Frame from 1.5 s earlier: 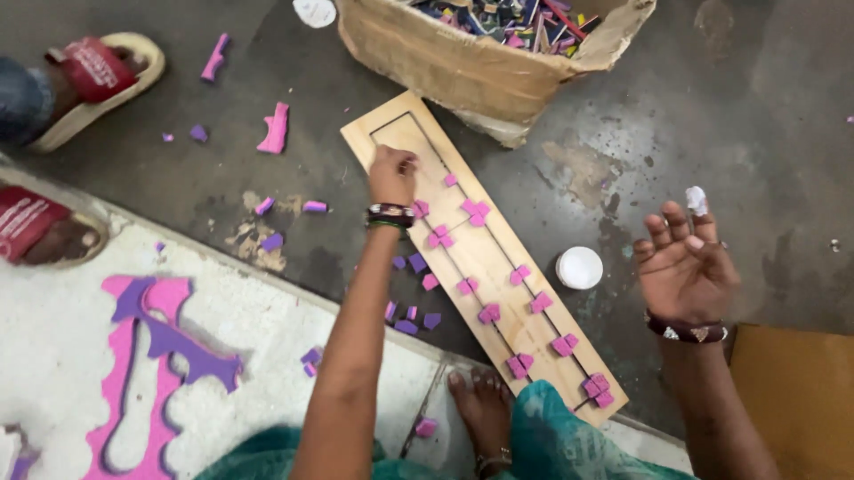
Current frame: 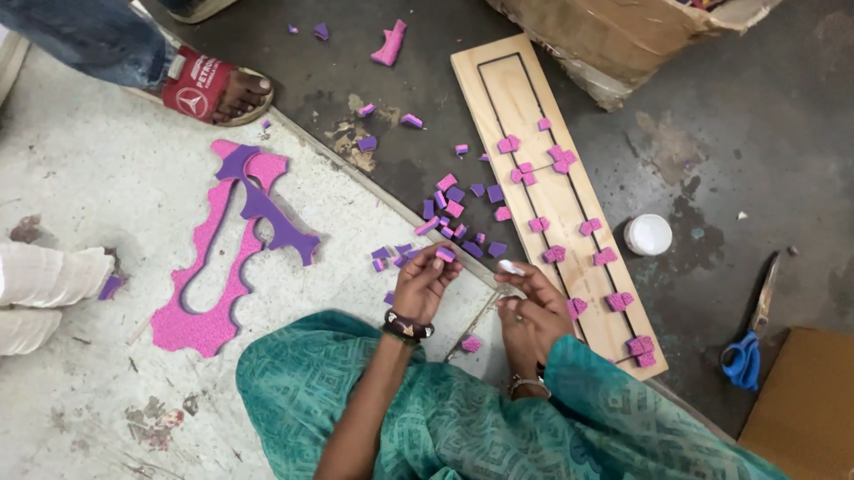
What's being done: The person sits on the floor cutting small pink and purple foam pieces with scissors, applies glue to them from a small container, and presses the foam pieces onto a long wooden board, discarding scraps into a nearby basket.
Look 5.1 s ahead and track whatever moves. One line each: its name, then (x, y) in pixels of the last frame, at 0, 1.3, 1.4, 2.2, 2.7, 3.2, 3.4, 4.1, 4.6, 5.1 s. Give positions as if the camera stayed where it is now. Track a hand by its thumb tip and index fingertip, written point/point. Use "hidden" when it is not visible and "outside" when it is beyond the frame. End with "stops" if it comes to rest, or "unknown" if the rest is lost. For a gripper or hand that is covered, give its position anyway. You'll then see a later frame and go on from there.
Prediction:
small pink and purple foam piece: (446, 255) (470, 272) (471, 273) (480, 272) (488, 254) (551, 118) (552, 113) hidden hidden (551, 122)
left hand: (438, 263)/(445, 246) (462, 274)/(461, 257) (462, 275)/(461, 258) (466, 276)/(471, 261) (467, 260)/(471, 249) (521, 134)/(529, 125) (535, 123)/(539, 119) (533, 129)/(535, 126) (532, 128)/(534, 126) (519, 90)/(527, 80)
right hand: (515, 304)/(507, 266) (503, 313)/(485, 281) (504, 314)/(487, 277) (510, 298)/(484, 261) (520, 280)/(502, 241) (669, 258)/(682, 218) (684, 268)/(694, 226) (673, 248)/(684, 210) (685, 250)/(696, 210) (689, 257)/(708, 220)

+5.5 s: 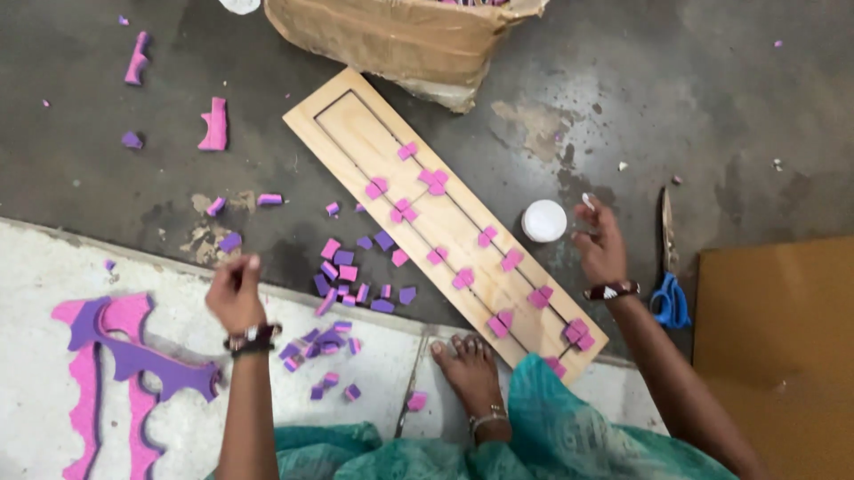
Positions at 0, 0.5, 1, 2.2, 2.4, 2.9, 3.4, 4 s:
left hand: (254, 260)/(250, 260) (228, 365)/(214, 362) (228, 358)/(228, 357) (251, 345)/(247, 345) (255, 340)/(249, 338) (313, 337)/(302, 324) (307, 339)/(301, 325) (366, 330)/(365, 321)
right hand: (578, 236)/(587, 198) (561, 226)/(571, 187) (592, 211)/(604, 184) (546, 227)/(555, 207) (544, 223)/(555, 205) (598, 193)/(591, 182) (614, 190)/(608, 180) (603, 206)/(600, 189)

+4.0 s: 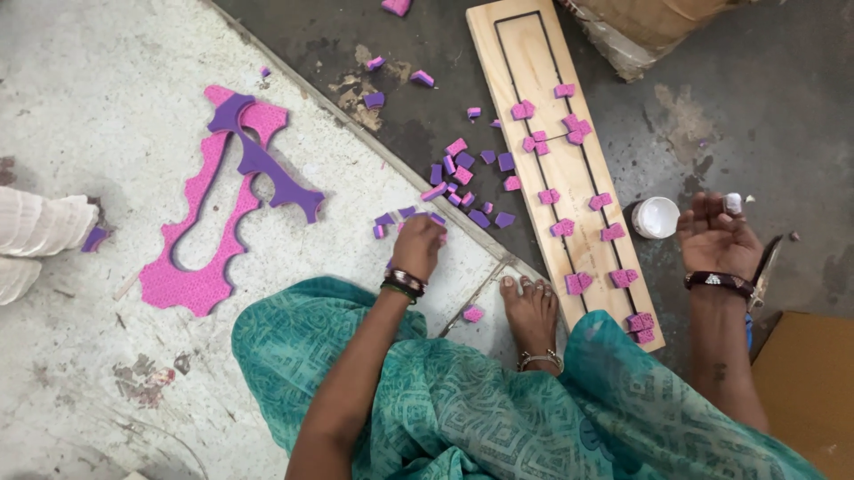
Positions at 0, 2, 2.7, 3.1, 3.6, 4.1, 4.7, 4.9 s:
small pink and purple foam piece: hidden hidden (460, 138) (471, 132) (490, 122) (513, 178) (513, 183) (494, 186)
left hand: (439, 240)/(444, 231) (417, 200)/(416, 181) (453, 148)/(447, 121) (503, 33)/(509, 33) (480, 136)/(485, 110) (502, 183)/(498, 175) (494, 185)/(494, 180) (477, 184)/(480, 179)
right hand: (723, 221)/(728, 204) (529, 181)/(514, 152) (637, 179)/(623, 133) (581, 58)/outside (603, 208)/(588, 158) (562, 254)/(556, 197) (539, 239)/(538, 191) (540, 238)/(528, 204)

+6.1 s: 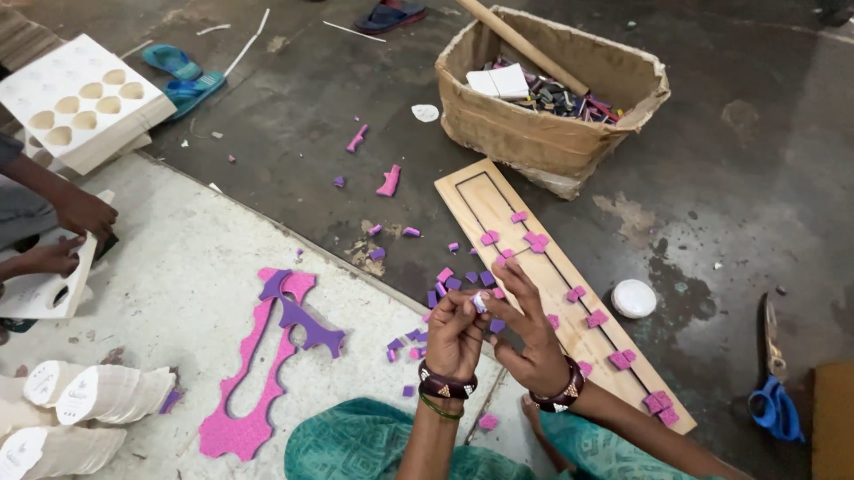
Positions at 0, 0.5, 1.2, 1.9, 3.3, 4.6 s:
small pink and purple foam piece: (480, 303) (493, 300) (557, 272) hidden (556, 273) (556, 273)
small pink and purple foam piece: hidden hidden hidden hidden (422, 347) (149, 318)
left hand: (466, 303)/(468, 303) (469, 309)/(468, 305) (539, 282)/(546, 275) (543, 284)/(543, 281) (420, 344)/(418, 340) (165, 309)/(159, 316)
right hand: (504, 340)/(480, 300) (536, 330)/(514, 317) (811, 318)/outside (828, 334)/outside (591, 337)/(584, 302) (725, 145)/(824, 91)

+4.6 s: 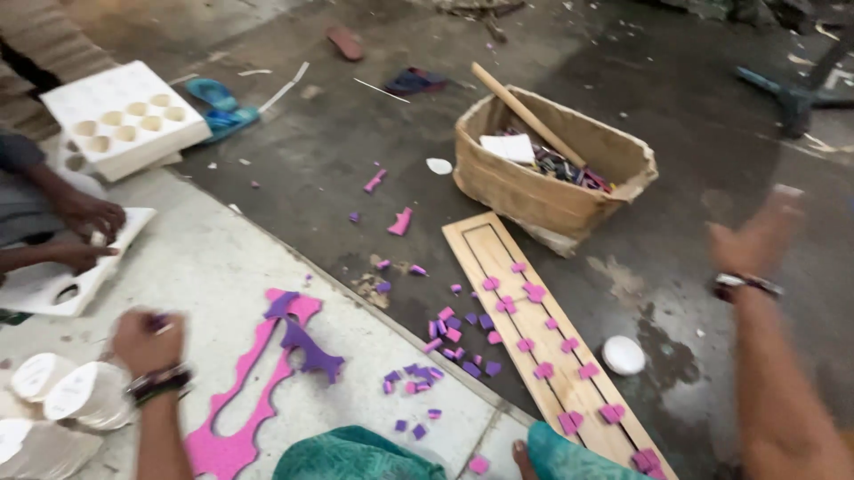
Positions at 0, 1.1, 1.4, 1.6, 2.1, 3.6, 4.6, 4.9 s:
small pink and purple foam piece: (160, 321) (469, 324) (411, 298) (390, 289) (348, 289) (478, 327) (449, 323) (405, 331)
left hand: (176, 315)/(170, 320) (464, 329)/(468, 318) (409, 312)/(406, 294) (402, 304)/(402, 291) (355, 297)/(352, 281) (467, 331)/(474, 323) (439, 327)/(442, 320) (396, 330)/(400, 327)
right hand: (701, 223)/(779, 187) (496, 356)/(510, 300) (545, 277)/(590, 231) (528, 263)/(569, 217) (571, 242)/(633, 197) (494, 355)/(482, 321) (518, 269)/(504, 231) outside

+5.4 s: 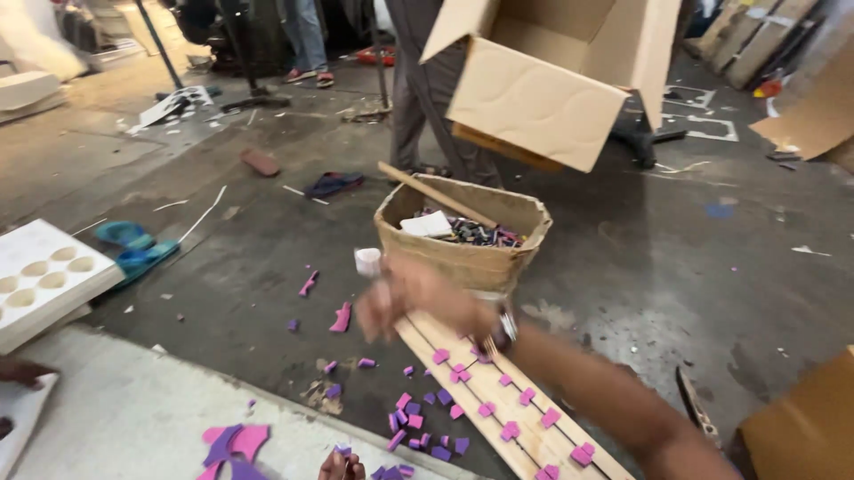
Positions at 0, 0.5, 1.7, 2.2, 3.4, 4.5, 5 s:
small pink and purple foam piece: (343, 451) (459, 410) (468, 408) (490, 410) (443, 416) hidden hidden
left hand: (335, 438)/(341, 431) (457, 410)/(455, 401) (467, 406)/(469, 393) (488, 412)/(487, 400) (440, 422)/(439, 409) (518, 387)/(520, 393) (521, 386)/(522, 391)
right hand: (391, 286)/(367, 274) (538, 461)/(527, 419) (575, 443)/(573, 406) (595, 435)/(596, 395) unknown

